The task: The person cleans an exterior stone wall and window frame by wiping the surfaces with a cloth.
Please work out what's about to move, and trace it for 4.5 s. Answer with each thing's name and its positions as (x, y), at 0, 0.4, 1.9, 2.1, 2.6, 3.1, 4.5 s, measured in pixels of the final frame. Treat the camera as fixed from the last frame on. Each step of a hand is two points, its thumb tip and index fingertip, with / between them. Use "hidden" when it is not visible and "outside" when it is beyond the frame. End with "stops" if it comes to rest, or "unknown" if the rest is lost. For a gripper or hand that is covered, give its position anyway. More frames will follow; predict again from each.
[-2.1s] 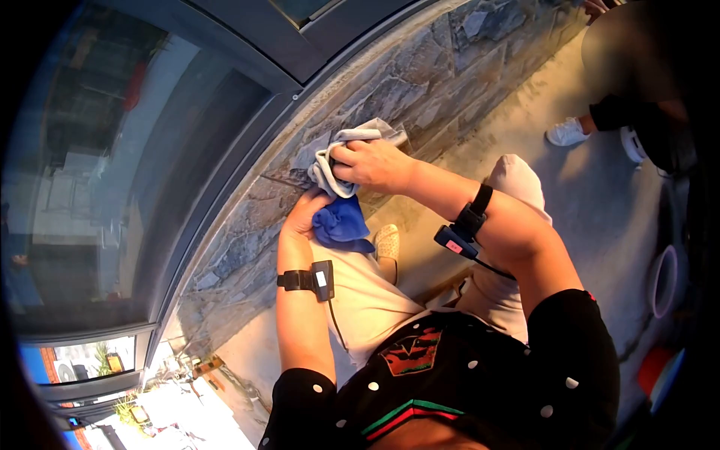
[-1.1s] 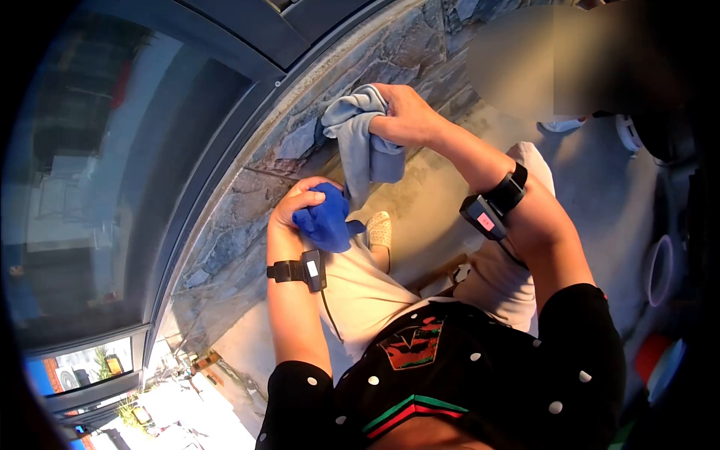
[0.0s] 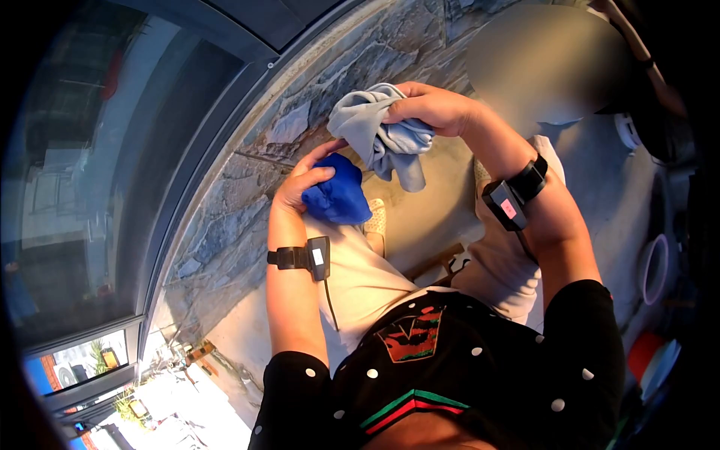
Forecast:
light grey cloth: (376, 127) (338, 134) (408, 6) (343, 88) (453, 2) (364, 100) (406, 63)
blue cloth: (336, 192) (338, 203) (325, 184) (316, 188) (318, 183) (341, 189) (326, 198)
left hand: (330, 171)/(346, 144) (330, 182)/(343, 145) (314, 160)/(330, 136) (301, 164)/(318, 127) (297, 164)/(308, 119) (341, 168)/(348, 145) (324, 175)/(328, 155)
right hand: (384, 116)/(365, 117) (356, 128)/(357, 110) (420, 34)/(421, 0) (361, 105)/(351, 84) (457, 20)/(477, 7) (377, 122)/(377, 97) (407, 83)/(413, 64)

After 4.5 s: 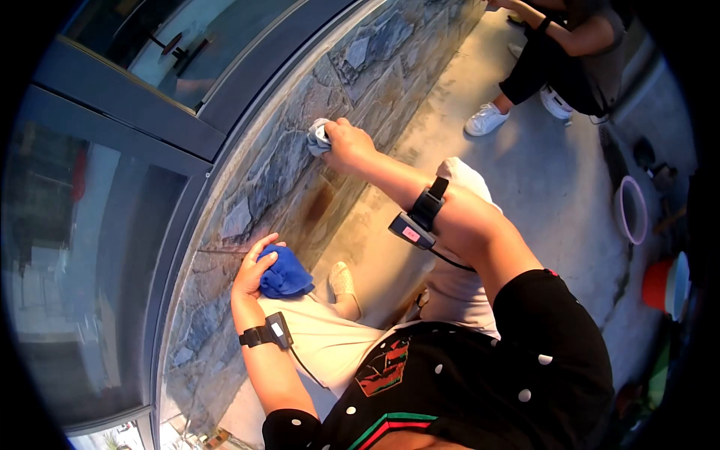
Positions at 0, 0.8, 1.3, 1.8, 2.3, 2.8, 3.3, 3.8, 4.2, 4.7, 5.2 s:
light grey cloth: (319, 137) (322, 144) (344, 109) (289, 220) (345, 115) (284, 224) (331, 138) (323, 181) (331, 100) (278, 165) (297, 103)
right hand: (325, 155)/(327, 136) (327, 157)/(331, 143) (356, 112)/(359, 100) (303, 228)/(299, 217) (358, 121)/(360, 114) (297, 227)/(293, 217) (342, 149)/(345, 141) (327, 185)/(333, 179) (337, 91)/(343, 88) (295, 177)/(284, 157) (301, 127)/(300, 85)

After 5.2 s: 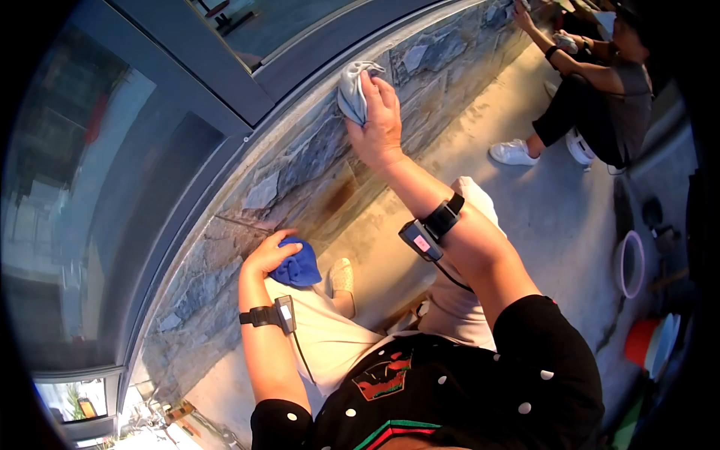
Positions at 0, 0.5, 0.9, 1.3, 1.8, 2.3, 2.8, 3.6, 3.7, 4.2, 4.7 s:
light grey cloth: (354, 90) (313, 116) (242, 210) (237, 200) (261, 227) (252, 192) (295, 193) (313, 172) (342, 113) (303, 171) (394, 74)
blue cloth: (296, 263) (294, 279) (320, 365) (318, 367) (321, 366) (323, 354) (329, 344) (326, 346) stops
left hand: (300, 248)/(296, 232) (281, 269)/(286, 239) (307, 359)/(298, 346) (307, 362)/(292, 351) (311, 360)/(294, 351) (312, 348)/(296, 337) (319, 338)/(302, 328) (312, 340)/(296, 331) stops
right hand: (351, 115)/(364, 73) (330, 131)/(316, 97) (263, 221)/(235, 214) (270, 201)/(234, 191) (279, 238)/(265, 238) (282, 194)/(254, 190) (312, 202)/(296, 199) (337, 175)/(319, 161) (355, 124)/(352, 104) (321, 184)/(308, 167) (387, 82)/(399, 68)

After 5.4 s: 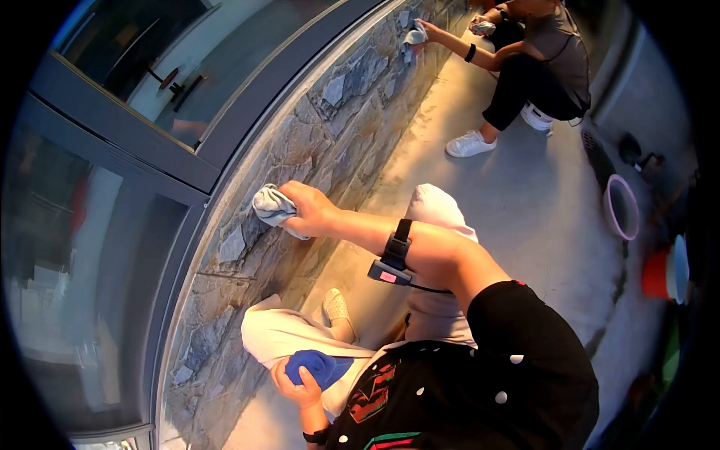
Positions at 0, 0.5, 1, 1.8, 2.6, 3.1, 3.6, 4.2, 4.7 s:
light grey cloth: (273, 207) (321, 141) (322, 104) (347, 94) (350, 111) (368, 67) (319, 119) (358, 58) (342, 115)
right hand: (280, 213)/(279, 194) (314, 152)/(324, 133) (313, 114)/(329, 96) (342, 89)/(351, 87) (347, 98)/(353, 102) (360, 69)/(374, 60) (325, 131)/(321, 110) (352, 69)/(362, 51) (331, 131)/(337, 119)

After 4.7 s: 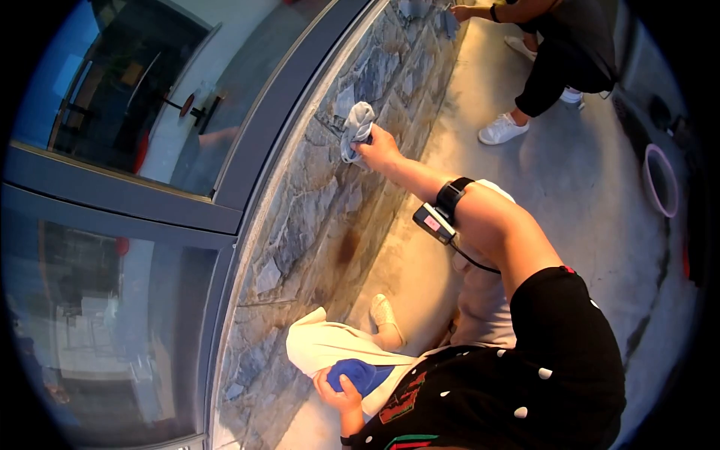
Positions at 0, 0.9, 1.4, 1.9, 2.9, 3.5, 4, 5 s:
light grey cloth: (358, 127) (349, 166) (374, 122) (366, 159) (358, 152) (371, 133) (358, 144) (327, 118)
right hand: (350, 146)/(354, 131) (343, 156)/(347, 157) (367, 128)/(376, 117) (358, 144)/(360, 147) (354, 142)/(352, 142) (363, 130)/(359, 131) (352, 144)/(355, 142) (329, 137)/(331, 118)

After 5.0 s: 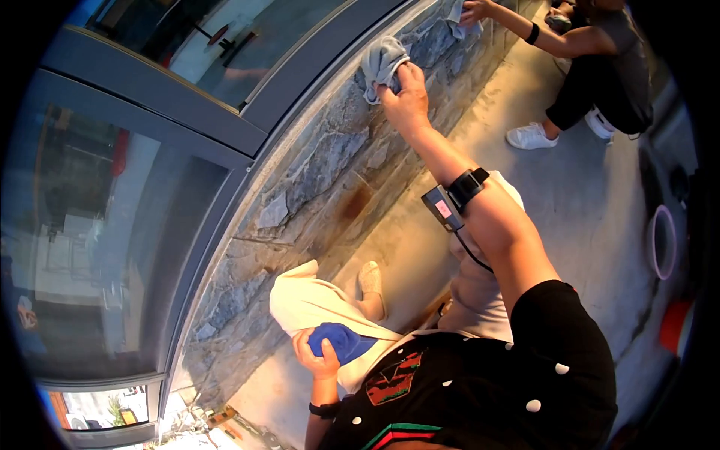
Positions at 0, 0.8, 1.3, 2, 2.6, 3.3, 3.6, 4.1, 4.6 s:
light grey cloth: (382, 65) (379, 92) (327, 177) (297, 174) (336, 113) (291, 199) (318, 142) (301, 229) (280, 206)
right hand: (379, 85)/(387, 66) (380, 110)/(390, 89) (343, 191)/(335, 168) (316, 186)/(306, 169) (331, 138)/(335, 114) (317, 202)/(299, 192) (332, 157)/(325, 135) (319, 229)/(309, 223) (302, 209)/(288, 200)

